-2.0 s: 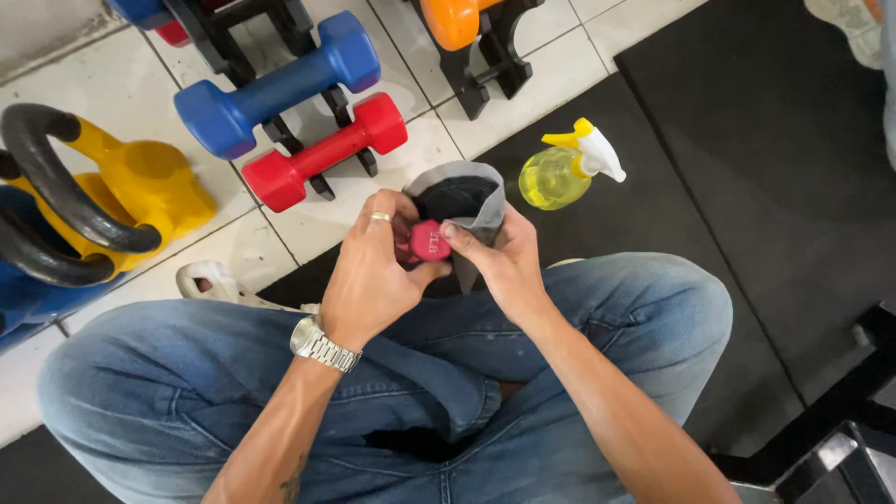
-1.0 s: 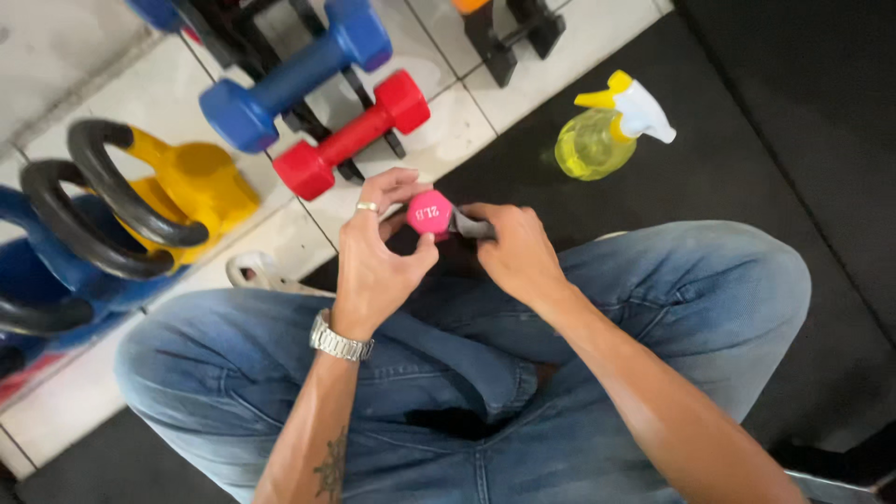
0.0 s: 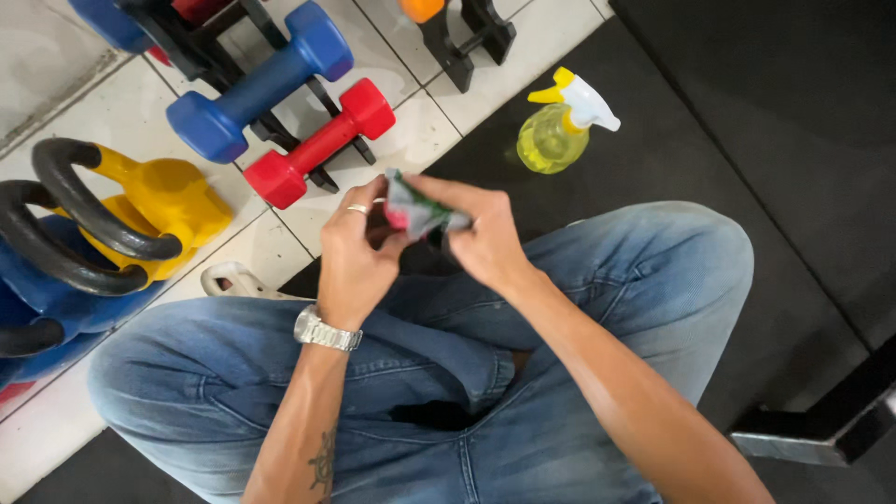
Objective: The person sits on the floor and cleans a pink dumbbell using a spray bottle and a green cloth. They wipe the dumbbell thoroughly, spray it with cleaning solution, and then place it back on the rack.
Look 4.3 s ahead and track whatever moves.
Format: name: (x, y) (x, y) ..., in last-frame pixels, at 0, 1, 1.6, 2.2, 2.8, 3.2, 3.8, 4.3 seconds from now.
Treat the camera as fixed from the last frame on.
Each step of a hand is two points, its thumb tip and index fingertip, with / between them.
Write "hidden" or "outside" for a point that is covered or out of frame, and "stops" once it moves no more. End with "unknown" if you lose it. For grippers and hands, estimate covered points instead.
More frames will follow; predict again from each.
small pink 2 lb dumbbell: (398, 218) (380, 206) (387, 208) hidden hidden hidden hidden hidden
green and grey cleaning cloth: (423, 210) (422, 216) (425, 213) (406, 214) (407, 183) (417, 197) (413, 198) (405, 206)
left hand: (406, 231)/(393, 177) (390, 224)/(394, 173) (418, 223)/(374, 179) (398, 227)/(368, 159) (406, 213)/(371, 146) (405, 208)/(406, 184) (259, 184)/(340, 139) (300, 180)/(337, 127)
right hand: (455, 228)/(402, 178) (436, 237)/(402, 179) (439, 236)/(412, 195) (421, 236)/(387, 194) (417, 209)/(393, 171) (411, 228)/(409, 170) (410, 221)/(405, 173) (400, 240)/(409, 164)

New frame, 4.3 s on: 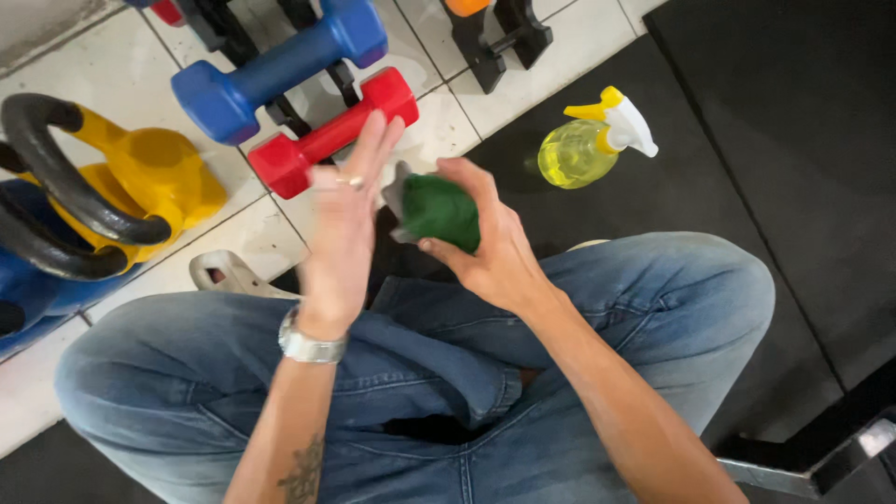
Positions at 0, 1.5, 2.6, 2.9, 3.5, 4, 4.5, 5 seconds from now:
small pink 2 lb dumbbell: hidden hidden (449, 207) (452, 221) (449, 215) (424, 207) stops
green and grey cleaning cloth: (433, 209) (437, 209) (495, 190) (497, 185) (491, 185) (502, 169) (495, 172) (502, 168)
left hand: (336, 174)/(375, 116) (421, 147)/(446, 178) (443, 232)/(420, 167) (435, 223)/(411, 167) (448, 226)/(437, 180) (404, 205)/(392, 162) stops
right hand: (422, 245)/(443, 165) (430, 224)/(430, 195) (498, 169)/(482, 171) (517, 165)/(530, 176) (511, 175)/(506, 145) (531, 172)/(526, 136) (519, 177)/(521, 138) (526, 174)/(526, 140)

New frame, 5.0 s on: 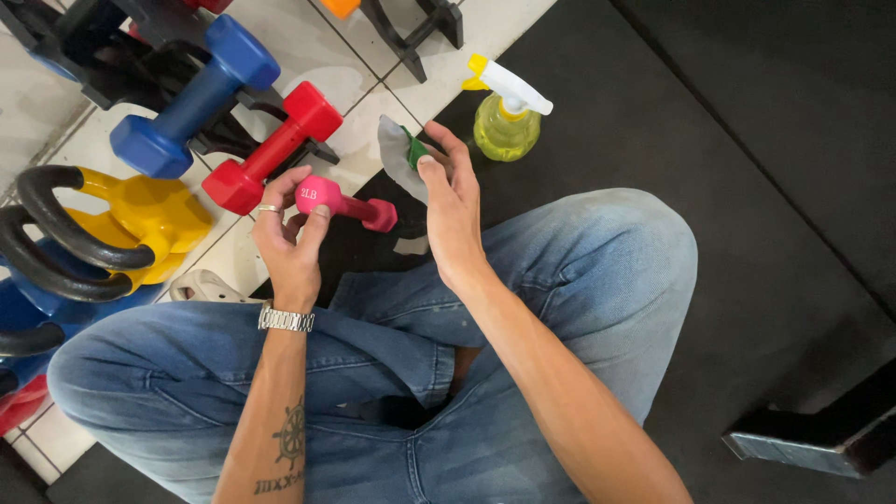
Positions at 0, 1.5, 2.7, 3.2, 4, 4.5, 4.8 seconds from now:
small pink 2 lb dumbbell: (347, 206) hidden (310, 221) (309, 218) (313, 227) (316, 236) (321, 225)
green and grey cleaning cloth: (403, 157) (329, 211) (372, 226) (366, 236) (376, 218) (385, 234) (382, 218)
left hand: (327, 206)/(306, 169) (352, 240)/(343, 185) (333, 222)/(305, 197) (335, 207)/(309, 196) (335, 234)/(320, 211) (324, 251)/(326, 210) (325, 215)/(312, 200)
right hand: (423, 159)/(428, 125) (347, 224)/(325, 220) (377, 208)/(348, 189) (375, 231)/(336, 203) (393, 236)/(358, 208) (390, 241)/(376, 228) (412, 233)/(394, 222)

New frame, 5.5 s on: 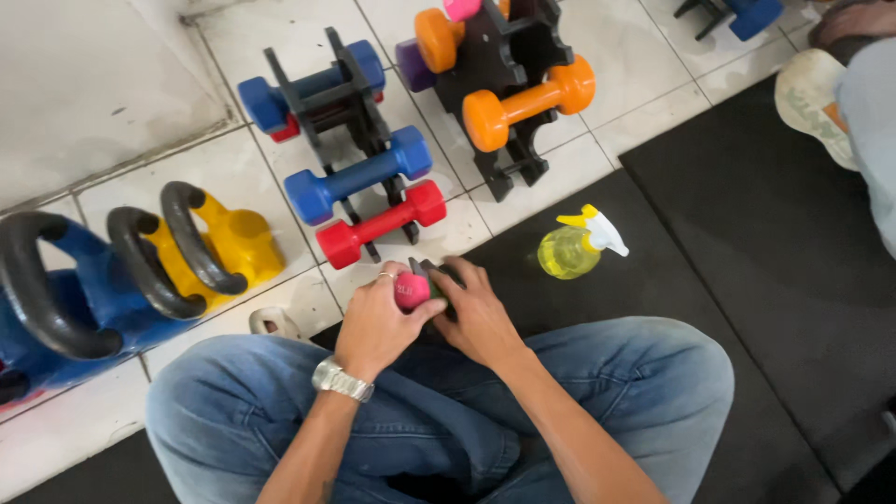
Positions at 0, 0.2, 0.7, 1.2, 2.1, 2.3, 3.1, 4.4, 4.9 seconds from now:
small pink 2 lb dumbbell: (412, 291) (431, 303) (413, 289) (425, 296) (424, 299) (428, 305) (425, 301) (423, 317) (436, 298)
green and grey cleaning cloth: (434, 284) (436, 292) (442, 309) (454, 297) (442, 291) (450, 287) (462, 304) (454, 308) (473, 307)
left hand: (446, 298)/(408, 278) (458, 308)/(420, 294) (429, 272)/(395, 290) (417, 267)/(414, 283) (440, 305)/(418, 262) (439, 305)/(422, 271) (428, 292)/(400, 285) (430, 332)/(444, 316) (433, 319)/(436, 291)
right hand: (439, 315)/(429, 275) (451, 326)/(431, 295) (462, 321)/(436, 288) (464, 306)/(441, 270) (453, 314)/(436, 282) (465, 307)/(447, 270) (474, 321)/(468, 296) (473, 311)/(439, 289) (491, 317)/(476, 298)

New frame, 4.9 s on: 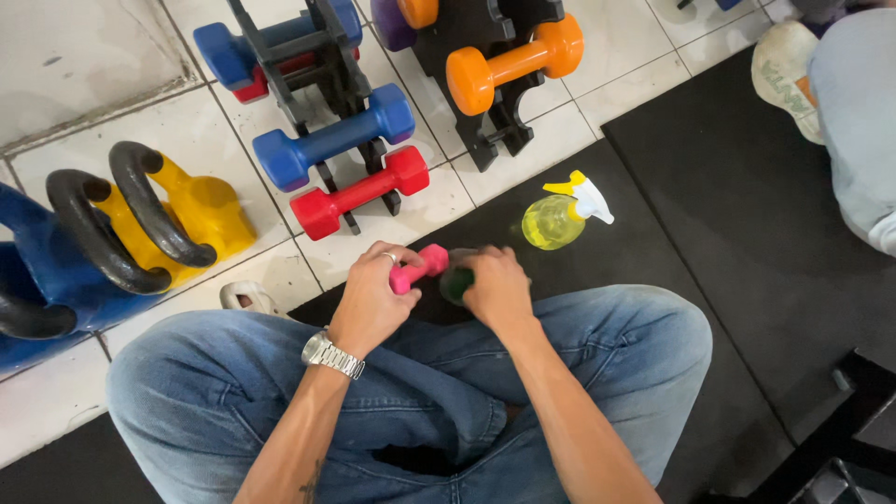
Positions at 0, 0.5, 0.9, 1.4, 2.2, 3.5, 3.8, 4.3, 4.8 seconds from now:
small pink 2 lb dumbbell: (419, 270) (417, 258) (496, 176) (504, 126) stops
green and grey cleaning cloth: (456, 279) (475, 283) (475, 283) (475, 283) (475, 283) (475, 283) (460, 292) (501, 118) (499, 141)
left hand: (416, 291)/(419, 263) (437, 270)/(413, 236) (468, 250)/(458, 186) (483, 200)/(474, 140) (486, 195)/(460, 150) (469, 181)/(459, 133) (494, 204)/(500, 189) (463, 232)/(474, 214) (471, 245)/(481, 233)
right hand: (474, 290)/(459, 271) (418, 292)/(418, 275) (493, 166)/(500, 170) (506, 146)/(504, 114) (489, 137)/(537, 105) (475, 182)/(489, 177) (459, 294)/(462, 284) (500, 123)/(515, 113) (513, 150)/(524, 140)

